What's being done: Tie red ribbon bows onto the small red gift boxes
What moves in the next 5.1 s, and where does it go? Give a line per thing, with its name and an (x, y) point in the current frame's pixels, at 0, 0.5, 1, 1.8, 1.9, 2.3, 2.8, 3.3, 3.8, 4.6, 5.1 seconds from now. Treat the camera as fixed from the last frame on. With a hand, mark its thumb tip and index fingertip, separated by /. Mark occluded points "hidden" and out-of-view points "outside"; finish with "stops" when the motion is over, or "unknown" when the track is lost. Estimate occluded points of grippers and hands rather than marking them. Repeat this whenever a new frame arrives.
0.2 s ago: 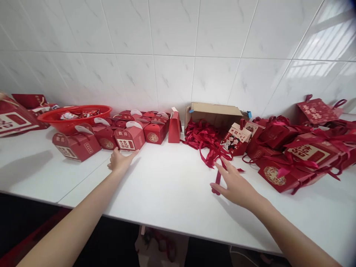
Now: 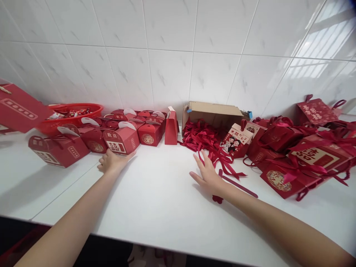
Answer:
small red gift box with rounded flaps: (121, 139) (128, 140) (165, 162) (164, 165) (164, 164) (167, 164) (167, 164) (176, 163) (170, 178) (168, 186) (159, 185)
red satin ribbon: hidden hidden hidden hidden hidden hidden hidden (207, 161) (212, 141) (204, 158) (202, 163)
left hand: (135, 150)/(111, 151) (136, 154)/(117, 151) (146, 170)/(148, 165) (150, 174)/(155, 164) (151, 175)/(156, 166) (151, 168)/(152, 165) (150, 161)/(150, 159) (183, 159)/(177, 151) (168, 176)/(174, 177) (164, 177)/(161, 162) (146, 169)/(139, 154)
right hand: (191, 172)/(194, 155) (184, 175)/(183, 164) (186, 176)/(184, 165) (185, 172)/(183, 167) (186, 172)/(183, 166) (189, 171)/(187, 171) (194, 164)/(191, 165) (202, 159)/(197, 160) (215, 124)/(214, 125) (202, 146)/(207, 153) (197, 156)/(200, 162)

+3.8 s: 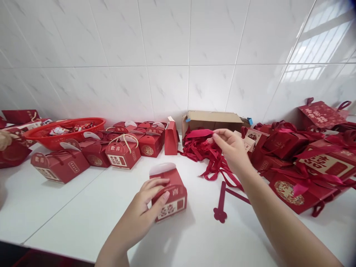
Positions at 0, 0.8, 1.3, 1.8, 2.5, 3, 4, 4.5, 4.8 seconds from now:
small red gift box with rounded flaps: (169, 194) (167, 203) (156, 203) (156, 203) (157, 203) (158, 205) (148, 212) (158, 205) (157, 205)
red satin ribbon: (211, 152) (203, 171) (201, 177) (199, 177) (185, 180) (168, 188) (155, 191) (162, 201) (165, 205)
left hand: (166, 193)/(173, 193) (161, 194)/(159, 176) (143, 185)/(137, 169) (151, 182)/(143, 173) (151, 186)/(148, 173) (144, 190)/(155, 186) (121, 194)/(123, 197) (146, 181)/(140, 178) (146, 183)/(140, 180)
right hand: (213, 134)/(212, 135) (201, 158)/(206, 165) (195, 169)/(199, 176) (193, 175)/(196, 181) (187, 179)/(192, 187) (175, 186)/(176, 192) (148, 181)/(151, 189) unknown

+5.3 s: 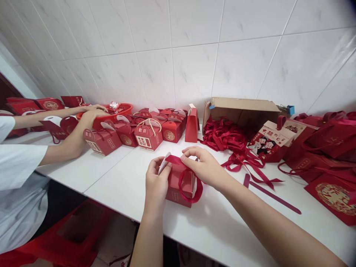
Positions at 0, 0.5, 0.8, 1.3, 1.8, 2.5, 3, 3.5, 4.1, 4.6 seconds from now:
small red gift box with rounded flaps: (180, 182) (186, 185) (195, 186) (199, 185) stops
red satin ribbon: (188, 180) (192, 178) (198, 176) (175, 165) (199, 165) (202, 165) (199, 166) (198, 168) (201, 173) (202, 167)
left hand: (173, 163)/(167, 159) (179, 163)/(174, 159) (179, 164)/(173, 166) (120, 166)/(121, 169) (179, 159)/(183, 170) (180, 166)/(179, 169) (184, 168)/(177, 174) (185, 171)/(177, 178) (185, 172)/(181, 184) (183, 199)/(185, 192)
right hand: (183, 157)/(183, 163) (184, 159)/(184, 165) (188, 162)/(189, 167) (215, 145)/(210, 148) (222, 177)/(220, 169) (241, 167)/(241, 168) (229, 176)/(226, 179) (223, 184)/(223, 183) (231, 183)/(230, 185) (228, 202)/(219, 196)

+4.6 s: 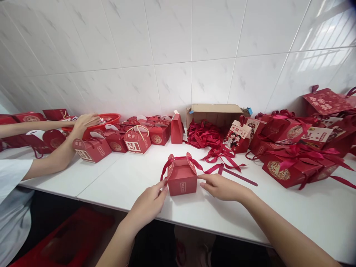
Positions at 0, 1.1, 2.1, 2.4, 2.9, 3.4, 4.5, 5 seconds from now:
small red gift box with rounded flaps: (182, 177) (182, 177) (181, 184) (182, 196) (182, 202) (181, 203) (186, 190) (189, 193)
red satin ribbon: (182, 161) (180, 158) (180, 158) (180, 168) (180, 173) (178, 142) (186, 173) (186, 177)
left hand: (167, 186)/(170, 183) (134, 143)/(139, 146) (157, 109)/(167, 116) (158, 111)/(168, 119) (154, 111)/(165, 120) (184, 134)/(180, 143) (129, 178)/(135, 172) (170, 177)/(169, 175)
right hand: (201, 184)/(196, 182) (218, 138)/(221, 141) (201, 104)/(198, 108) (209, 105)/(208, 110) (200, 113)/(198, 117) (183, 133)/(175, 127) (239, 169)/(237, 173) (204, 178)/(200, 163)

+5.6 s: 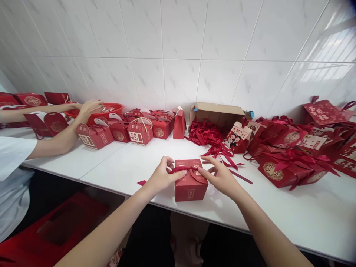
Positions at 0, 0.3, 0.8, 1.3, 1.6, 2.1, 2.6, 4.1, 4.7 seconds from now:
red satin ribbon: (190, 169) (190, 170) (193, 170) (204, 165) (203, 162) (191, 164) (186, 167) stops
left hand: (185, 170)/(175, 165) (186, 172)/(169, 177) (186, 170)/(180, 162) (197, 164)/(200, 164) (196, 156)/(197, 155) (178, 161)/(175, 158) (189, 159)/(178, 170) (186, 162)/(185, 161) (187, 168)/(188, 166)
right hand: (199, 168)/(199, 161) (200, 168)/(211, 175) (207, 163)/(215, 177) (210, 165)/(217, 176) (205, 163)/(205, 168) (192, 165)/(195, 168) (189, 166)/(189, 172) (186, 165)/(184, 171) (192, 168)/(186, 171)

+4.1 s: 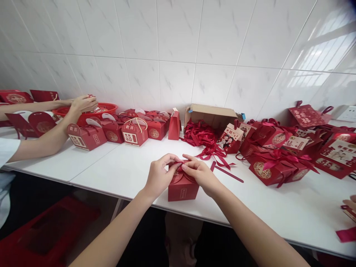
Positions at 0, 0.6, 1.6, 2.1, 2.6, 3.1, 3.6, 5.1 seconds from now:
small red gift box with rounded flaps: (183, 182) (179, 185) (181, 192) stops
red satin ribbon: (181, 165) (182, 165) (183, 177) (180, 181) (180, 181) (181, 177) (185, 175) (185, 178)
left hand: (180, 162)/(180, 162) (181, 168)/(182, 167) (171, 171)/(174, 176) (176, 171)/(174, 179) (178, 175)/(173, 177) (171, 172)/(173, 171) (185, 168)/(182, 173) (187, 178)/(179, 177)
right hand: (181, 165)/(178, 171) (186, 168)/(181, 171) (197, 176)/(181, 172) (198, 177)/(180, 180) (195, 179)/(179, 182) (196, 177)/(181, 181) (193, 170)/(190, 171) (194, 167)/(202, 173)

